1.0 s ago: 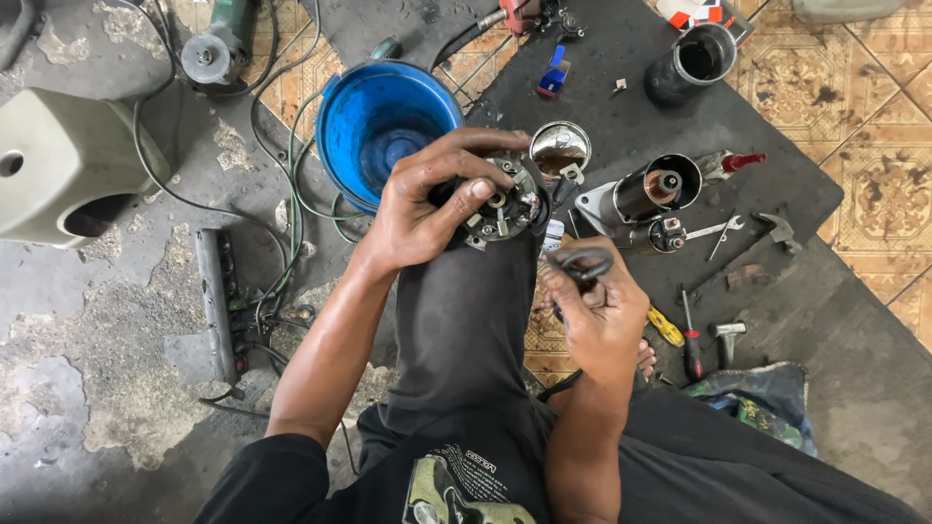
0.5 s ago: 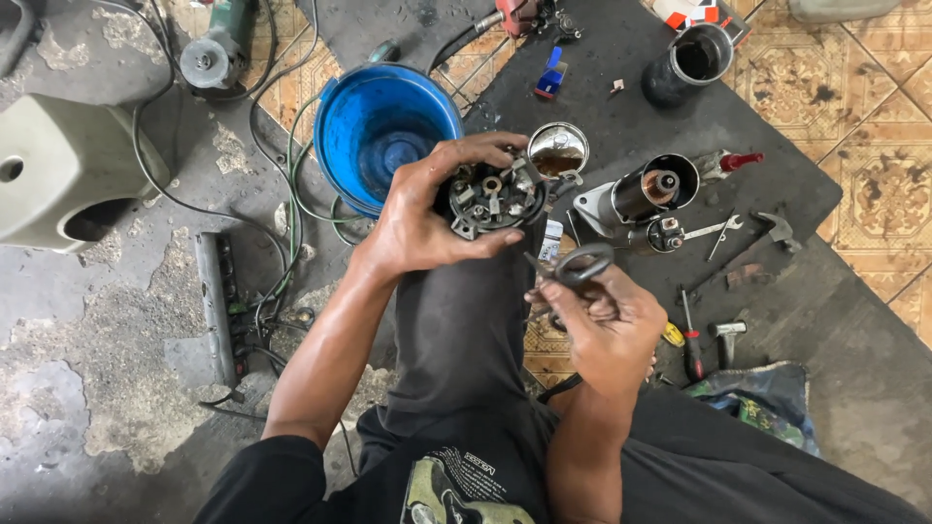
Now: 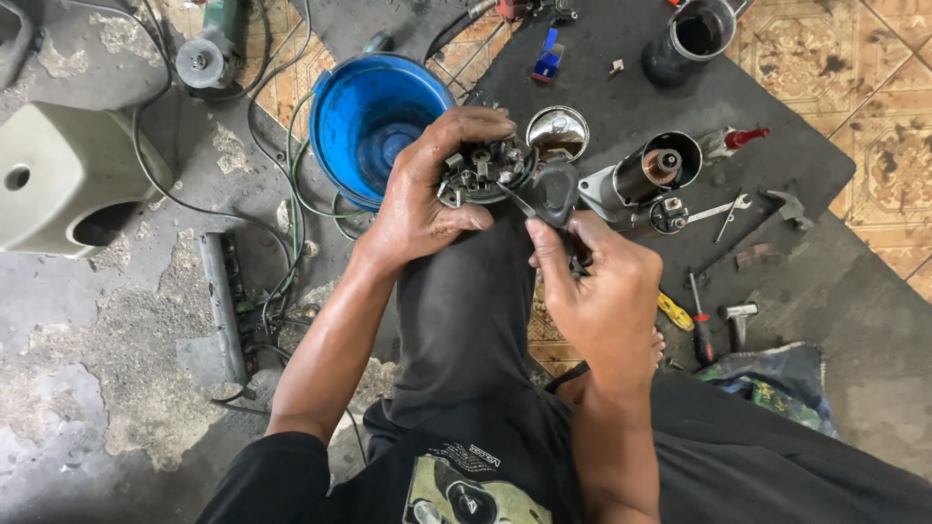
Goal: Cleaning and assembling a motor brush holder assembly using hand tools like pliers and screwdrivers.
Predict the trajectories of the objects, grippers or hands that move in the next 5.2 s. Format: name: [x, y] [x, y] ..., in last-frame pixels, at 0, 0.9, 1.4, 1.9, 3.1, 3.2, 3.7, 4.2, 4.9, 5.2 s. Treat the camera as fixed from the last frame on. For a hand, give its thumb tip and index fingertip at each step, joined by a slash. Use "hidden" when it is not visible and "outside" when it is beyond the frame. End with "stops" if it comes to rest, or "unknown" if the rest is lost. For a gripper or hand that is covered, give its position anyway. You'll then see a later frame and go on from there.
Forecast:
round metal motor brush holder assembly: [484, 166] [494, 174] [493, 176] [491, 172] [503, 185] [504, 183] [509, 182] [503, 176] [511, 181] [509, 180]
black-handled scissors: [550, 202] [540, 209] [546, 195] [550, 186] [553, 200] [553, 200] [547, 209] [544, 189] [515, 217] [514, 230]
left hand: [492, 238]/[504, 132] [502, 243]/[519, 139] [504, 242]/[519, 142] [506, 242]/[517, 143] [538, 250]/[530, 149] [539, 247]/[527, 150] [535, 263]/[532, 136] [529, 257]/[540, 143] [517, 295]/[533, 135] [532, 280]/[529, 138]
right hand: [538, 220]/[541, 232] [531, 222]/[550, 234] [540, 208]/[548, 230] [547, 202]/[560, 235] [540, 205]/[557, 229] [541, 207]/[561, 229] [548, 245]/[544, 230] [564, 218]/[568, 218] [517, 274]/[505, 245] [514, 271]/[496, 256]

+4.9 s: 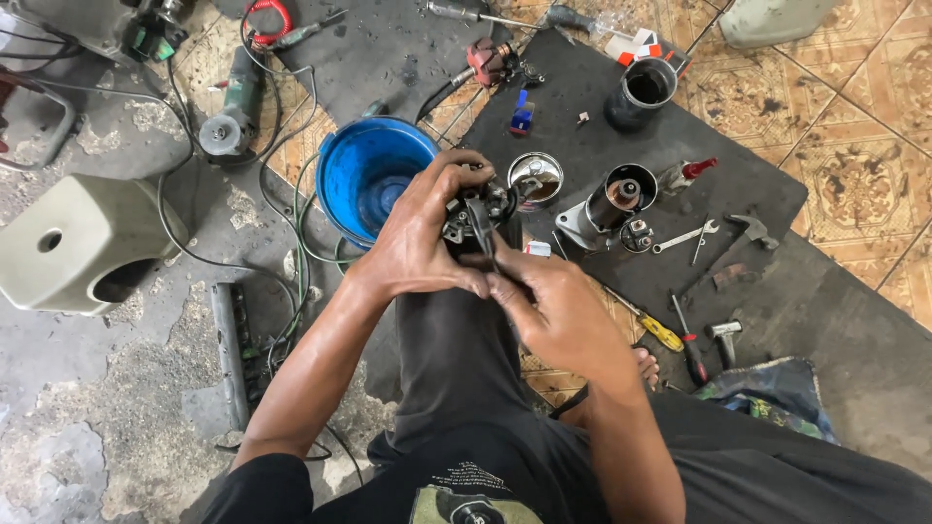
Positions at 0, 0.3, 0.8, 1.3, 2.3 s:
black-handled scissors: [484, 240] [485, 253] [468, 254] [466, 255] [466, 262]
left hand: [490, 305]/[491, 172] [504, 292]/[488, 175] [505, 260]/[491, 173] [491, 261]/[490, 176] [482, 269]/[482, 184]
right hand: [490, 288]/[479, 266] [489, 289]/[473, 278] [466, 292]/[483, 290] [512, 260]/[508, 250] [493, 237]/[482, 212]

